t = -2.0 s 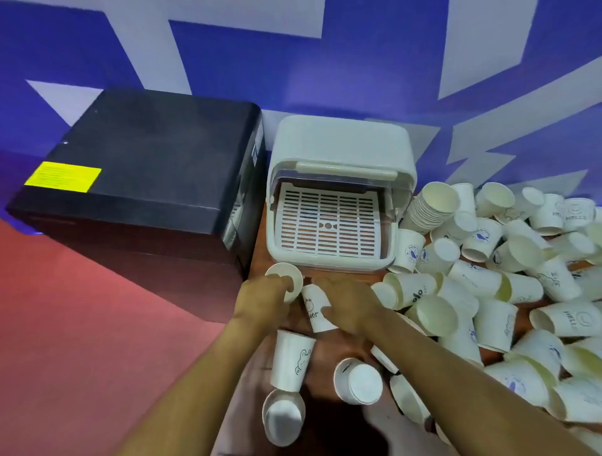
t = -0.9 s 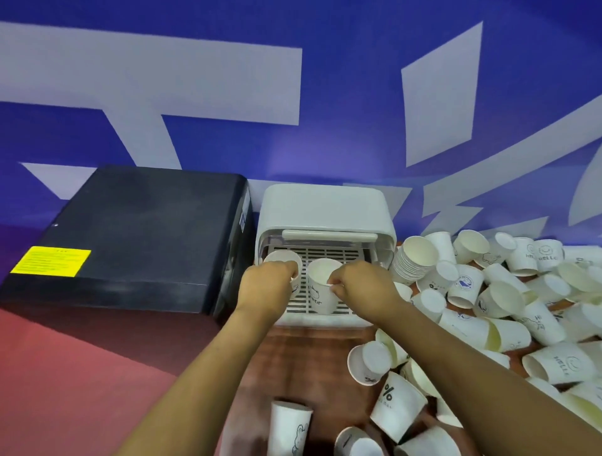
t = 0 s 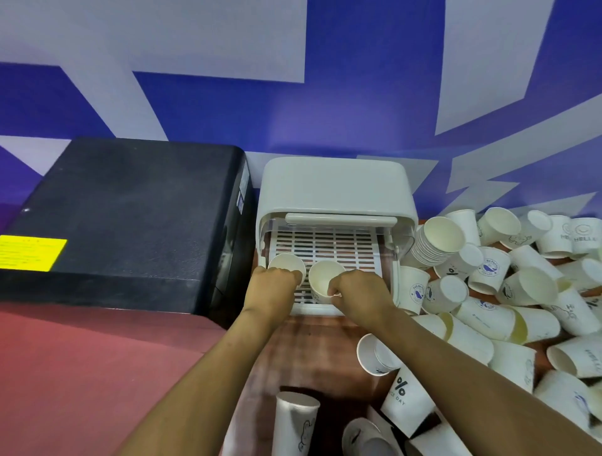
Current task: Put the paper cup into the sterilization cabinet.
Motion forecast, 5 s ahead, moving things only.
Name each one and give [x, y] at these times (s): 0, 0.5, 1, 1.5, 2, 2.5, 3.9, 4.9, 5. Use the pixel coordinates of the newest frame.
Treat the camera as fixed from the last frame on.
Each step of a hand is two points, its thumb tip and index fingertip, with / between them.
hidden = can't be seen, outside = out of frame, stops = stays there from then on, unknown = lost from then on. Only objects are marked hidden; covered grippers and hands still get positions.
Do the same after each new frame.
white paper cup with line drawing: [295, 424] [295, 424] [295, 424] [297, 423] [304, 385] [299, 347] [280, 252] [289, 265] [290, 268]
white paper cup with blue logo: [367, 440] [367, 440] [367, 440] [359, 441] [360, 404] [372, 345] [334, 262] [329, 278] [330, 279]
left hand: [283, 282]/[294, 276] [279, 293]/[292, 283] [287, 371]/[292, 367] [280, 401]/[293, 381] [294, 389]/[299, 377] [294, 348]/[290, 345] [281, 269]/[285, 267] [297, 277]/[294, 275] [300, 281]/[295, 280]
right hand: [335, 292]/[327, 288] [345, 307]/[339, 294] [371, 382]/[371, 363] outside/[349, 409] [367, 435]/[370, 385] [370, 387]/[369, 313] [340, 279]/[335, 275] [333, 295]/[328, 289] [332, 296]/[327, 288]

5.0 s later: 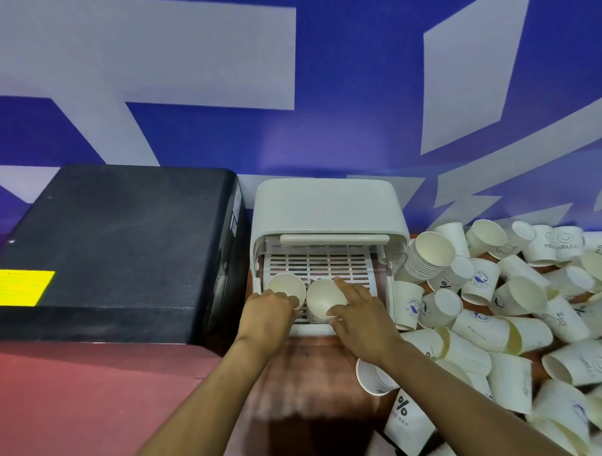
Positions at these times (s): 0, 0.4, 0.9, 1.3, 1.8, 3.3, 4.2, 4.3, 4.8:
white paper cup with percent sign: [374, 377] [374, 377] [374, 377] [374, 377] [396, 369] [314, 352] [288, 285] [287, 285] [291, 294]
white paper cup with percent sign: [409, 421] [409, 421] [409, 421] [409, 421] [413, 417] [372, 367] [335, 286] [334, 286] [328, 290]
left hand: [296, 302]/[291, 301] [300, 309]/[295, 291] [340, 379]/[339, 354] [387, 408]/[390, 365] [400, 382]/[396, 343] [323, 397]/[305, 316] [313, 307]/[279, 255] [312, 303]/[290, 264] [300, 311]/[282, 271]
right hand: [329, 315]/[323, 308] [335, 323]/[327, 296] [406, 389]/[401, 362] [435, 419]/[428, 389] [427, 406]/[423, 385] [386, 358]/[382, 351] [343, 306]/[341, 299] [342, 308]/[339, 301] [337, 318]/[332, 311]

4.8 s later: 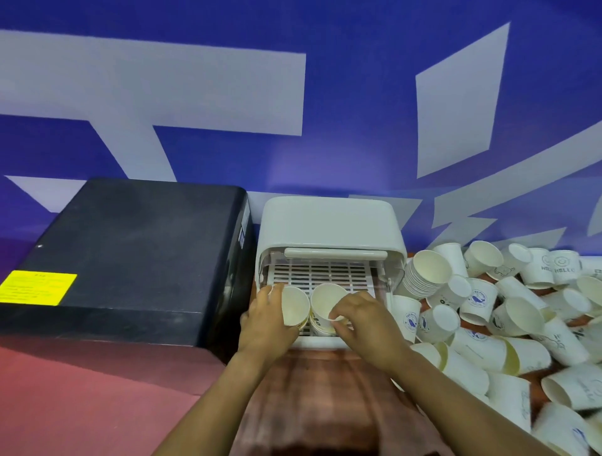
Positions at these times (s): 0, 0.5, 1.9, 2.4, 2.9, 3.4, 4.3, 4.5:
white paper cup with percent sign: [328, 303] [328, 313] [339, 317] [339, 317] [339, 317] [339, 317] hidden hidden
white paper cup with percent sign: hidden hidden [414, 359] [414, 370] [390, 371] [326, 332] [286, 297] [287, 301]
white paper cup with blue logo: hidden hidden [450, 397] [457, 401] [434, 367] [393, 353] [331, 305] [329, 303]
left hand: [301, 322]/[285, 283] [309, 331]/[286, 281] [426, 390]/[412, 354] [432, 379]/[431, 364] [392, 371]/[405, 334] [316, 328]/[334, 298] [283, 306]/[298, 292] [280, 317]/[295, 306]
right hand: [336, 329]/[332, 323] [344, 333]/[331, 315] [457, 419]/[442, 396] [469, 394]/[452, 381] [456, 372]/[443, 360] [412, 346]/[402, 333] [344, 310]/[339, 305] [339, 315]/[332, 312]

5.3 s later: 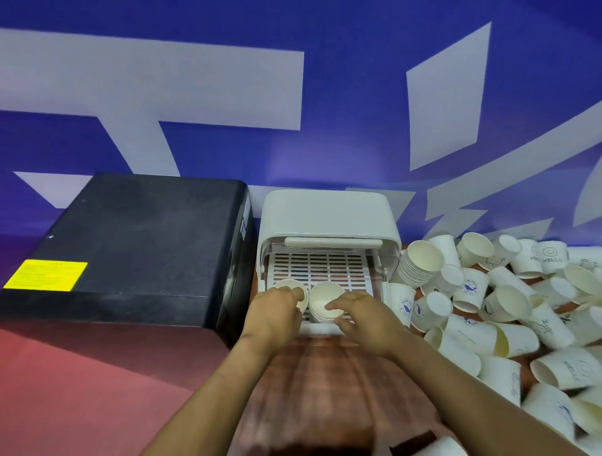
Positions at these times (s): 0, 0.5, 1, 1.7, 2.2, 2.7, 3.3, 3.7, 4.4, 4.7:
white paper cup: [462, 353] [462, 353] [462, 353] [464, 356] [462, 346] [438, 358] [354, 330] [294, 284] [289, 289] [290, 295]
white paper cup with print: [475, 418] [475, 418] [475, 418] [470, 408] [470, 409] [477, 368] [422, 336] [366, 293] [328, 292] [327, 298]
left hand: [296, 303]/[302, 289] [335, 336]/[341, 320] [402, 358]/[400, 357] [448, 353]/[438, 342] [447, 344]/[443, 346] [429, 352]/[421, 349] [355, 328]/[358, 316] [304, 294]/[308, 286] [293, 298]/[298, 290] [296, 306]/[300, 291]
right hand: [335, 316]/[323, 302] [384, 365]/[372, 353] [486, 383]/[469, 364] [527, 447]/[471, 426] [498, 424]/[465, 399] [495, 380]/[483, 351] [427, 344]/[418, 334] [377, 301]/[364, 294] [333, 305]/[323, 299] [339, 311]/[328, 304]

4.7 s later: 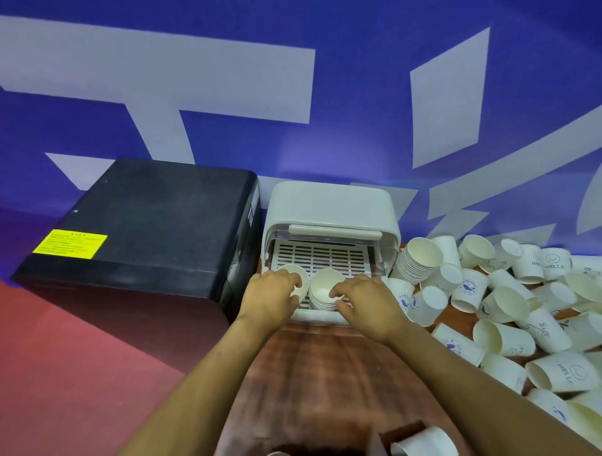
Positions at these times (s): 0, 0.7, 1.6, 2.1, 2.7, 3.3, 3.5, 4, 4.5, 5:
white paper cup with blue logo: [425, 445] [425, 445] outside [454, 441] [428, 410] [314, 343] [290, 323] [283, 265] [293, 269] [291, 280]
white paper cup with smiley print: outside outside outside outside [470, 445] [395, 369] [368, 342] [345, 276] [331, 278] [326, 285]
left hand: [296, 289]/[301, 276] [308, 353]/[314, 346] outside/[423, 429] outside/[438, 433] [426, 417]/[436, 393] [310, 323]/[324, 312] [278, 312]/[295, 304] [280, 278]/[295, 274] [293, 275]/[305, 272] [281, 293]/[299, 283]
right hand: [337, 297]/[327, 290] [382, 380]/[380, 380] outside outside [500, 452]/[485, 437] [413, 358]/[401, 345] [384, 332]/[375, 322] [360, 293]/[358, 290] [345, 285]/[340, 285] [337, 298]/[328, 291]

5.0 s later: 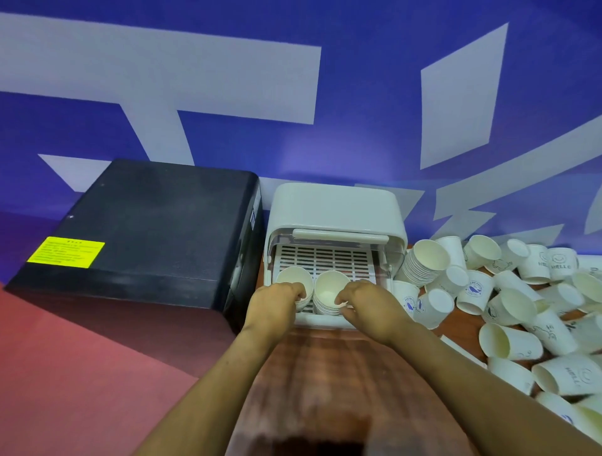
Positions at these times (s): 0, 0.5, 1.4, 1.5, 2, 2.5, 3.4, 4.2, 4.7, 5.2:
white paper cup with blue logo: [463, 351] [463, 351] [463, 351] [460, 365] [448, 365] [451, 369] [371, 327] [301, 279] [297, 286] [298, 287]
white paper cup with line drawing: [511, 375] [511, 375] [511, 375] [513, 391] [502, 386] [509, 383] [433, 354] [347, 281] [334, 289] [347, 294]
left hand: [285, 299]/[303, 289] [307, 301]/[315, 298] [454, 359]/[456, 345] [462, 365]/[469, 344] [458, 373]/[481, 347] [472, 380]/[472, 344] [386, 349]/[368, 299] [316, 287]/[295, 251] [309, 305]/[286, 263] [352, 310]/[355, 276]
right hand: [342, 304]/[333, 296] [352, 326]/[345, 313] [513, 373]/[502, 361] [525, 370]/[509, 353] [528, 365]/[516, 361] [529, 358]/[523, 365] [448, 342]/[442, 341] [361, 295]/[362, 292] [350, 307]/[337, 295] [394, 328]/[380, 313]

